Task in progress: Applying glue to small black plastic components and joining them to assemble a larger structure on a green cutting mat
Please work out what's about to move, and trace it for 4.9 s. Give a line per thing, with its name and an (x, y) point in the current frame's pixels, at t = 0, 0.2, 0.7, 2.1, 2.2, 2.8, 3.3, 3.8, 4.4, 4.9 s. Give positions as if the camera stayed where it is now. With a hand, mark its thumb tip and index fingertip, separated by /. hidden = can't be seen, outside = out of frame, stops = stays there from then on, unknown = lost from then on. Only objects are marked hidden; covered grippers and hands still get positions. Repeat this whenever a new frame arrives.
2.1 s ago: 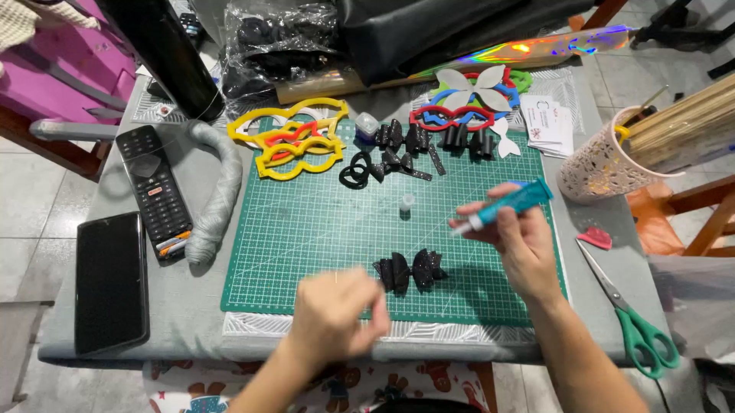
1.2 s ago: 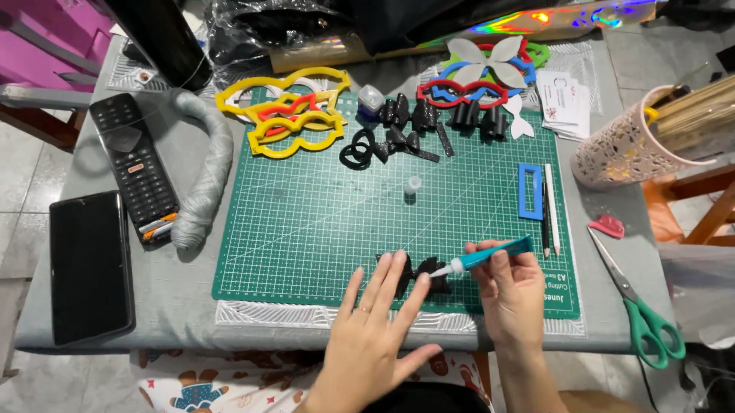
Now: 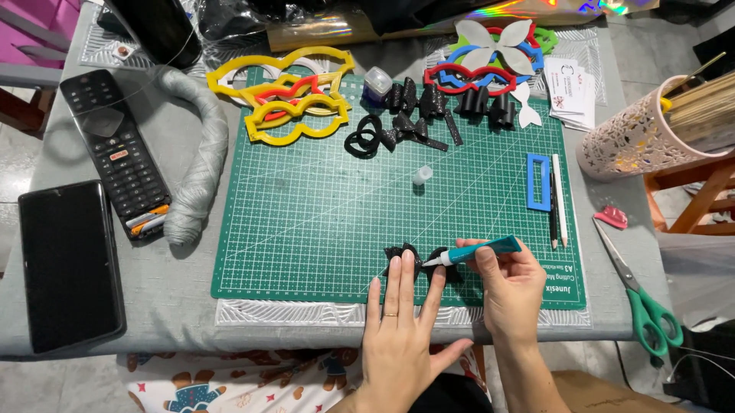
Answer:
teal glue tube: (475, 250) (477, 249) (478, 248) (478, 249) (478, 249) (483, 253) (483, 258) (496, 238) (497, 203) (497, 203)
large black glitter bow base: (421, 264) (422, 264) (423, 264) (423, 263) (424, 263) (424, 263) (424, 263) (425, 261) (429, 265) (437, 275)
medium black bow layer: (382, 134) (382, 134) (382, 134) (382, 134) (382, 134) (382, 134) (382, 134) (382, 134) (382, 134) (405, 128)
left hand: (474, 338)/(440, 268) (473, 337)/(441, 268) (474, 337)/(440, 268) (472, 337)/(441, 268) (472, 336)/(441, 267) (473, 336)/(442, 267) (473, 337)/(442, 268) (476, 335)/(448, 265) (467, 337)/(446, 298) (411, 303)/(403, 288)
right hand: (482, 247)/(478, 247) (483, 245)/(476, 243) (486, 246)/(480, 243) (482, 247)/(479, 245) (484, 246)/(479, 244) (487, 250)/(485, 250) (489, 254)/(488, 255) (508, 237)/(504, 224) (454, 144)/(451, 122) (424, 138)/(414, 101)

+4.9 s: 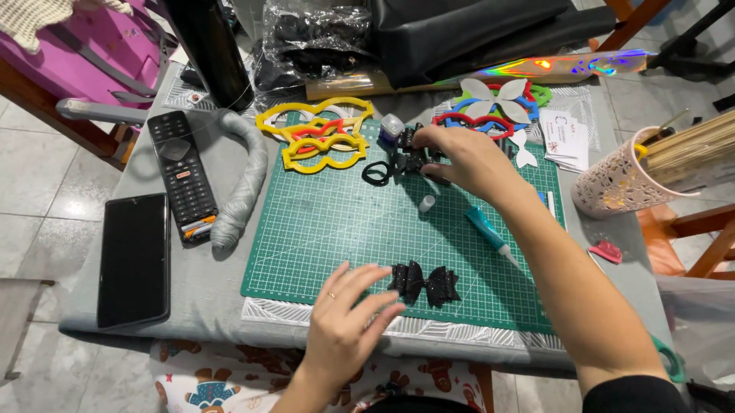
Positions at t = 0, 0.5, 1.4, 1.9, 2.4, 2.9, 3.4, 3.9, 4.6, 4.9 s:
medium black bow layer: (408, 164) (435, 190) (432, 232) (434, 281) (432, 284) (429, 284) stops
left hand: (404, 310)/(398, 296) (420, 217)/(431, 179) (422, 245)/(428, 222) (427, 293)/(429, 271) (418, 295)/(424, 274) (410, 294)/(414, 282) (409, 294)/(411, 284) (408, 292)/(411, 282) (410, 286)/(411, 284) (426, 305)/(425, 278)
right hand: (425, 174)/(417, 144) (444, 183)/(434, 183) (446, 228)/(435, 214) (445, 295)/(441, 272) (440, 294)/(443, 280) (438, 295)/(439, 287) stops

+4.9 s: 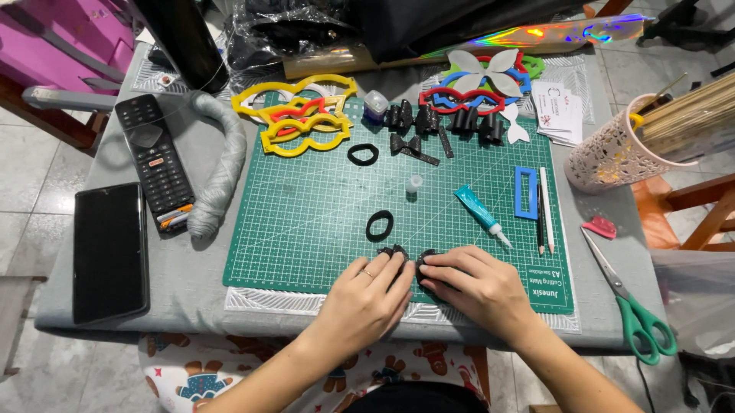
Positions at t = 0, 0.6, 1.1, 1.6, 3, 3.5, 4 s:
large black glitter bow base: (415, 268) (413, 273) (417, 276) (415, 283) (422, 271) (422, 271) (423, 263)
left hand: (414, 290)/(413, 263) (416, 307)/(411, 266) (429, 339)/(413, 266) (428, 328)/(413, 267) (429, 325)/(415, 264) (425, 330)/(413, 262) (427, 324)/(415, 260)
right hand: (425, 279)/(427, 270) (418, 293)/(417, 264) (418, 307)/(419, 267) (414, 314)/(419, 272) (418, 313)/(423, 267) (419, 310)/(424, 266) (421, 305)/(423, 261)

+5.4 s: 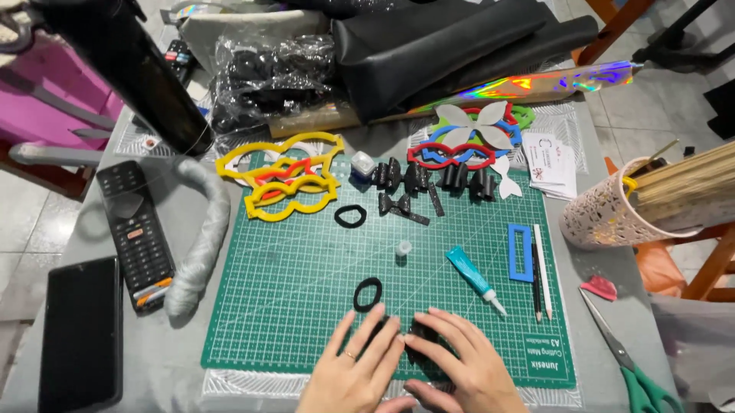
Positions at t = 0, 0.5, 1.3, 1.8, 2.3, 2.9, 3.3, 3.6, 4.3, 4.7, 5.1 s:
large black glitter bow base: (405, 337) (405, 343) (401, 340) (401, 341) (398, 344) (399, 353) (400, 355) (401, 346) stops
small black bow layer: (394, 204) (394, 204) (395, 208) (392, 212) (409, 314) (407, 351) (407, 353) (420, 336) (438, 224) stops
left hand: (422, 397)/(401, 339) (422, 406)/(404, 342) (414, 400)/(401, 343) (413, 396)/(400, 345) (408, 388)/(398, 344) (392, 378)/(396, 346) stops
right hand: (408, 382)/(408, 336) (410, 384)/(410, 343) (413, 224)/(405, 202) (409, 222)/(406, 205) (429, 336)/(446, 316) (421, 360)/(426, 358) (420, 362)/(428, 360) (439, 344)/(445, 346) (506, 308)/(505, 295) outside outside

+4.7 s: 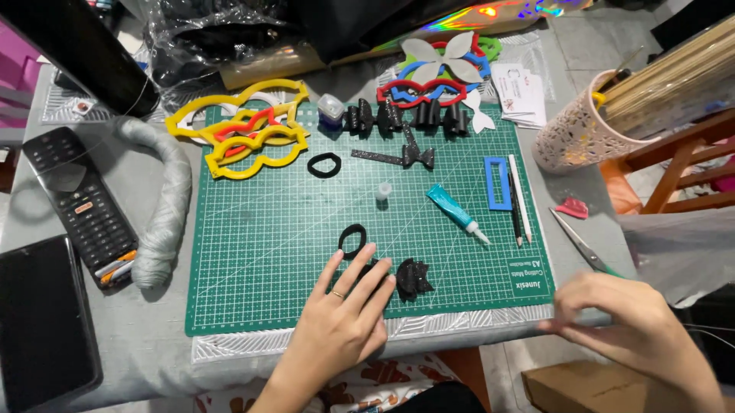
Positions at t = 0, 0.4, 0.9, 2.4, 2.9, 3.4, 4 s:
right hand: (548, 335)/(563, 330) (528, 365)/(566, 380) (424, 302)/(409, 283) (418, 314)/(413, 297) (419, 316)/(416, 300) (417, 311)/(422, 302) (580, 214)/(584, 196)

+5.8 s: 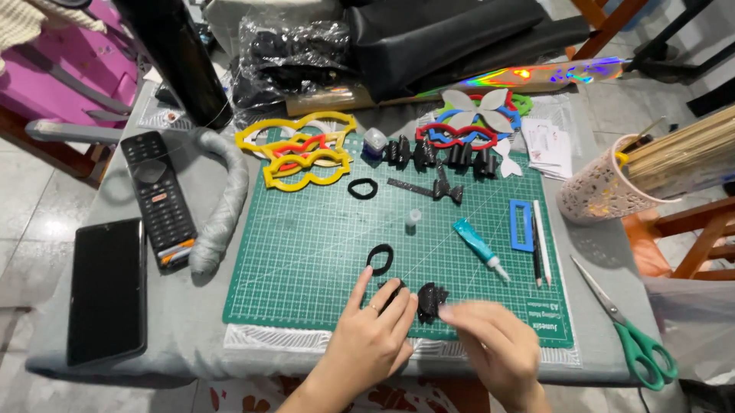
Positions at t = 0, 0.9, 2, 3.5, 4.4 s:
right hand: (452, 324)/(446, 315) (428, 313)/(422, 290) (425, 322)/(419, 295) (426, 323)/(420, 295) (433, 327)/(439, 288)

